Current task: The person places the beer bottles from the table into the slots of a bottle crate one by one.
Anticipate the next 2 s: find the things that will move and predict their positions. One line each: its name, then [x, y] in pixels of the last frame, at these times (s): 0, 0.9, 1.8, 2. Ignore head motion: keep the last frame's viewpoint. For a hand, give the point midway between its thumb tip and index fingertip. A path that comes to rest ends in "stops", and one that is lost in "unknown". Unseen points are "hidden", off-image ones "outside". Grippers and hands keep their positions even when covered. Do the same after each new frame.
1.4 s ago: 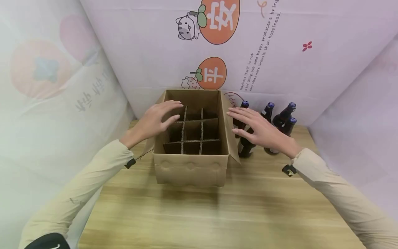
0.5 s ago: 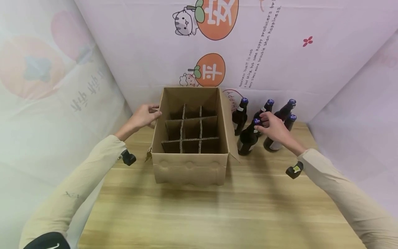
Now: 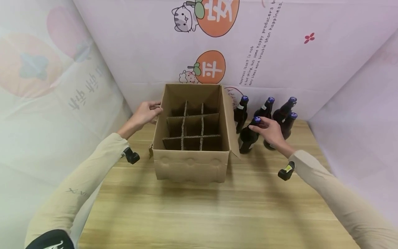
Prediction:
brown beer bottle with blue cap: [248, 136] [249, 134] [258, 101] [254, 82]
right hand: [258, 122] [258, 120] [270, 79] [269, 59]

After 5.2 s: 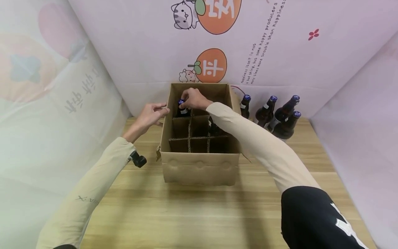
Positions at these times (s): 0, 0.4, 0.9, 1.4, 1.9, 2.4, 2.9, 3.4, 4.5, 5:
brown beer bottle with blue cap: [285, 129] [285, 129] [285, 129] [285, 129] [285, 129] [285, 129] [286, 131] [282, 132] [284, 127] [287, 96]
right hand: [185, 104] [191, 93] [215, 74] [245, 73] [275, 84] [300, 104] [295, 117] [293, 119] [300, 112] [312, 83]

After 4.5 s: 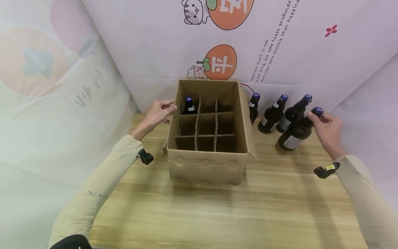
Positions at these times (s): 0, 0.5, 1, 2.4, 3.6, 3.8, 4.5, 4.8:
brown beer bottle with blue cap: [299, 131] [307, 108] [281, 79] [213, 82] [209, 101] stops
right hand: [312, 112] [327, 82] [294, 46] [213, 55] [212, 91] [215, 97] [215, 100] [216, 94]

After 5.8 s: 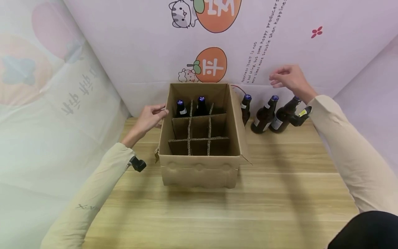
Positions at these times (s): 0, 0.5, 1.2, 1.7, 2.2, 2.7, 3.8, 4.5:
brown beer bottle with blue cap: [264, 116] [264, 116] [264, 116] [264, 116] [264, 116] [265, 117] hidden [232, 54]
right hand: [274, 76] [281, 87] [281, 96] [274, 103] [272, 103] [274, 101] unknown

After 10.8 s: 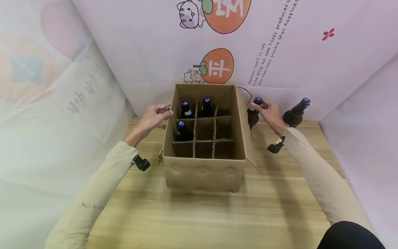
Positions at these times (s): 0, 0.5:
right hand: [255, 104] [265, 96]

